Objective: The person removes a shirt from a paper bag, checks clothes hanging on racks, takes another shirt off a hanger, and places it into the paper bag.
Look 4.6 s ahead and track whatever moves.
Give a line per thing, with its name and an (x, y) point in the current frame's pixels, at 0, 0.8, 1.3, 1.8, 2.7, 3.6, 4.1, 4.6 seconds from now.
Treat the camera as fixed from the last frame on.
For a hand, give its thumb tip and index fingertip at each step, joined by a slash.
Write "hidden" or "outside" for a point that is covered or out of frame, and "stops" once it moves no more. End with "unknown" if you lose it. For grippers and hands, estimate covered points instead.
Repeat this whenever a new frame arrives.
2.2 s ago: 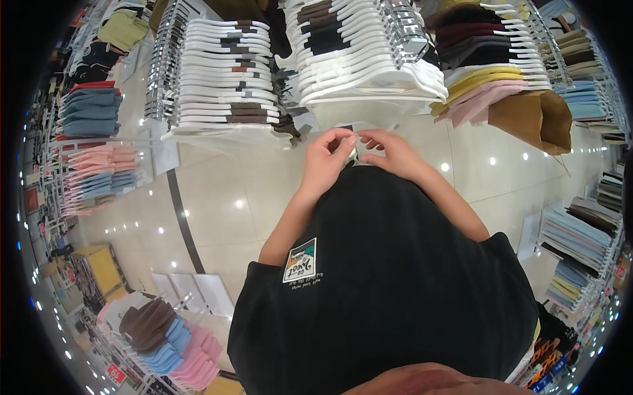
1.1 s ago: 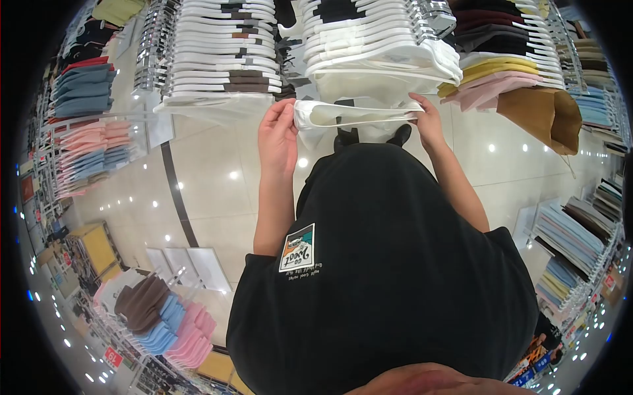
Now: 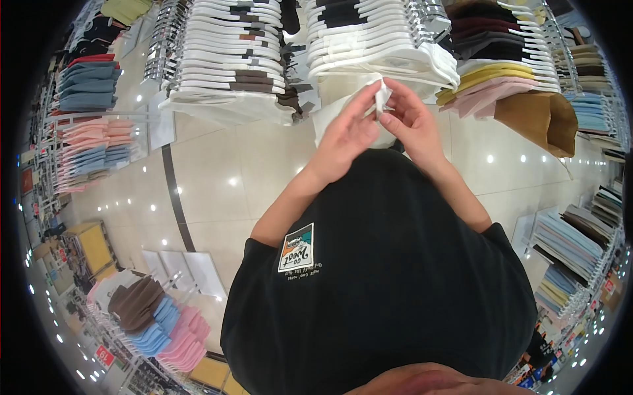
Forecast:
white shirt: (364, 111) (375, 110) (377, 121) (371, 105) (390, 125) (371, 112) (358, 103) (368, 104)
left hand: (373, 127)/(376, 86) (350, 122)/(349, 107) (352, 114)/(357, 90) (331, 120)/(330, 112) (374, 120)/(378, 123) (326, 90)/(332, 80) (272, 98)/(284, 90) (281, 110)/(288, 99)
right hand: (382, 116)/(384, 81) (399, 113)/(389, 97) (414, 126)/(396, 123) (418, 105)/(406, 94) (403, 117)/(400, 106) (426, 102)/(429, 99) (437, 100)/(438, 88) (441, 88)/(439, 68)

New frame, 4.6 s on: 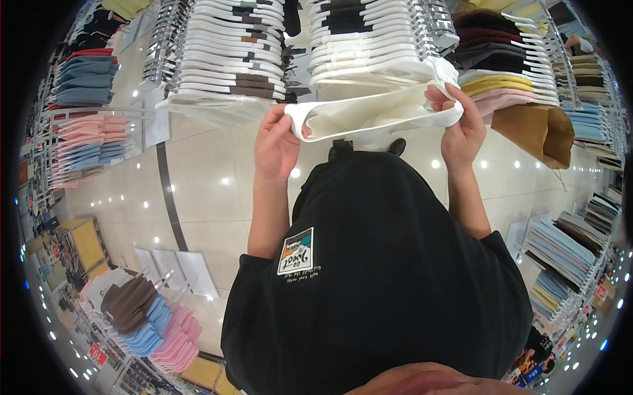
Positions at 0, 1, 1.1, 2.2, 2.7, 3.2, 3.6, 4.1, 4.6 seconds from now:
white shirt: (371, 117) (350, 123) (354, 122) (451, 108) (436, 77) (421, 94) (420, 116) (434, 135) (528, 149)
left hand: (283, 118)/(290, 108) (263, 103)/(264, 102) (266, 98)/(268, 97) (453, 90)/(461, 81) (410, 112)/(407, 98) (384, 144)/(398, 113) (387, 174)/(393, 147) (433, 114)/(444, 116) (475, 117)/(479, 118)
right hand: (444, 103)/(444, 83) (429, 119)/(423, 106) (434, 117)/(425, 105) (446, 98)/(458, 91) (478, 80)/(496, 74) (480, 60)/(493, 46) (462, 60)/(469, 52) (437, 165)/(422, 113) (532, 162)/(538, 148)

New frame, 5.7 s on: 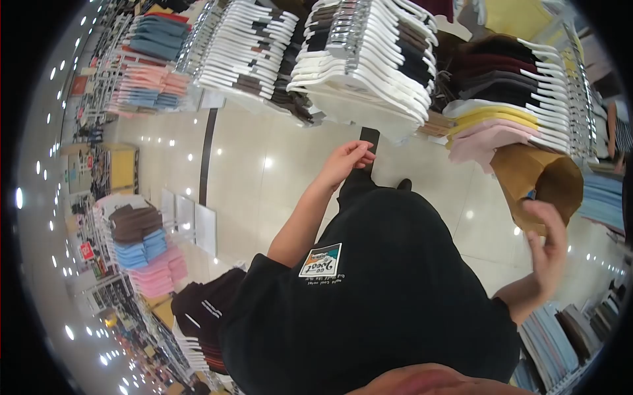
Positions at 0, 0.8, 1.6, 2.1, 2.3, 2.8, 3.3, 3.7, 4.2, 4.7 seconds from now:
white shirt: (242, 104) (242, 104) (242, 104) (242, 104) (242, 101) (247, 109) (237, 114) (247, 127) (248, 114) (251, 100)
white plastic hanger: (235, 92) (235, 92) (235, 92) (235, 92) (238, 84) (236, 90) (221, 99) (224, 105) (222, 88) (226, 64)
left hand: (365, 145)/(372, 146) (294, 108)/(304, 109) (237, 113)/(247, 113) (230, 116)/(238, 115) (226, 115)/(234, 113) (209, 120)/(217, 118) (178, 122)/(164, 115) (195, 113)/(191, 113) (185, 99)/(182, 98) (167, 86)/(174, 84)
right hand: (535, 220)/(538, 198) (333, 147)/(333, 130) (242, 109)/(242, 97) (243, 110)/(243, 93) (237, 112)/(241, 102) (232, 110)/(239, 107) (223, 119)/(227, 116) (221, 118)/(225, 113) (240, 88)/(245, 85) (257, 80)/(263, 84)

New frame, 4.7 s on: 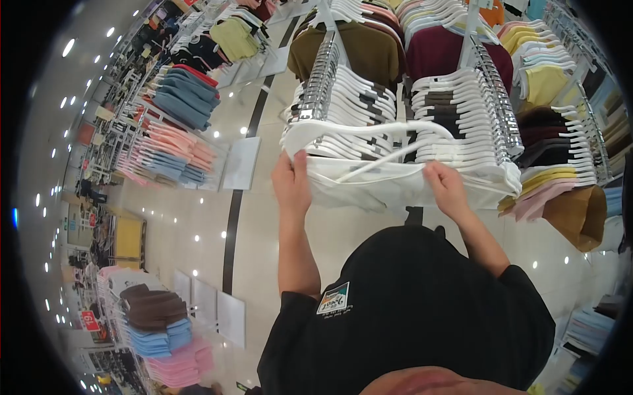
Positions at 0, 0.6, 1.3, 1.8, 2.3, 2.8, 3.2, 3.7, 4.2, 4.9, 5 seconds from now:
white shirt: (364, 185) (334, 219) (310, 215) (294, 250) (318, 242) (362, 229) (386, 223) (402, 215) (389, 210) (387, 216) (389, 217)
white plastic hanger: (356, 138) (360, 177) (358, 161) (336, 162) (333, 162) (326, 161) stops
left hand: (302, 149)/(304, 149) (332, 189)/(328, 194) (261, 214)/(262, 210) (264, 233)/(265, 231) (284, 232)/(285, 231) (348, 221)/(349, 219) (387, 223)/(389, 219) (376, 229)/(378, 221) (344, 219)/(345, 206) (347, 209)/(347, 194) (352, 213)/(350, 193)
right hand: (431, 166)/(428, 170) (400, 188)/(399, 178) (400, 177)/(398, 168) (368, 175)/(368, 171) (366, 178)/(367, 171) (367, 221)/(361, 209) (383, 224)/(375, 216) (426, 200)/(418, 191) (425, 188)/(417, 182) (417, 202)/(406, 190) (419, 202)/(408, 189)

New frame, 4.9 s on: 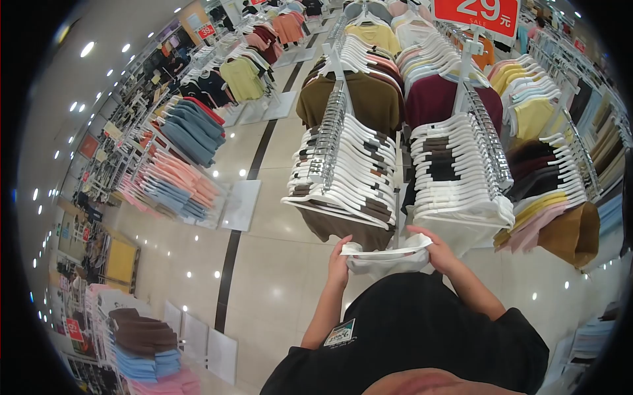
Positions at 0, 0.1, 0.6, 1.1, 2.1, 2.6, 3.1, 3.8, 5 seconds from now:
white shirt: (387, 258) (389, 259) (409, 249) (438, 253) (495, 282) (519, 295) (535, 301) (565, 288) (529, 295)
left hand: (351, 250)/(351, 235) (356, 253)/(353, 235) (374, 255)/(373, 235) (393, 246)/(393, 236) (478, 288)/(471, 290) (518, 307)/(518, 305) (531, 316)/(535, 314) (553, 295)/(559, 272) (531, 288)/(531, 295)
right hand: (417, 240)/(407, 230) (419, 241)/(409, 229) (447, 243)/(447, 225) (470, 274)/(475, 258) (512, 280)/(507, 287) (519, 307)/(515, 305) (530, 314)/(530, 307) (580, 290)/(581, 283) (550, 265)/(547, 256)

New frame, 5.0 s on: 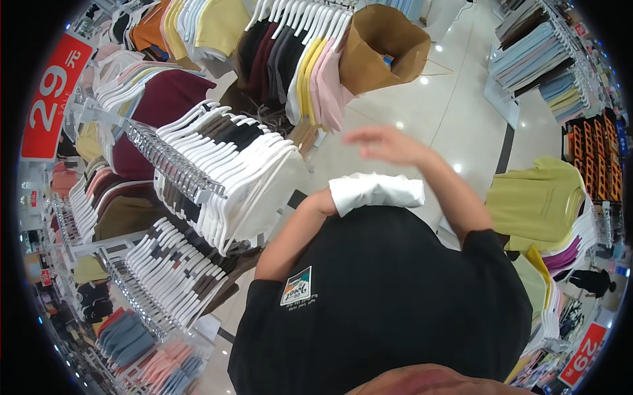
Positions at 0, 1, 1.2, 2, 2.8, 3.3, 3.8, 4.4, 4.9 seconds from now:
white shirt: (376, 192) (428, 72) (461, 31) (376, 38) hidden hidden hidden hidden hidden
left hand: (369, 189)/(380, 185) (333, 117)/(342, 120) (346, 141)/(349, 143) (360, 252)/(358, 255) (329, 235)/(335, 241) (307, 243)/(312, 247) (279, 255)/(283, 254) (228, 240)/(210, 240) (245, 249)/(225, 246)
right hand: (361, 149)/(349, 138) (457, 74)/(443, 60) (478, 39)/(472, 23) (384, 36)/(380, 30) (383, 34)/(376, 30) (313, 147)/(305, 141) (261, 186)/(247, 178) (249, 184)/(236, 176) (259, 180)/(244, 176)

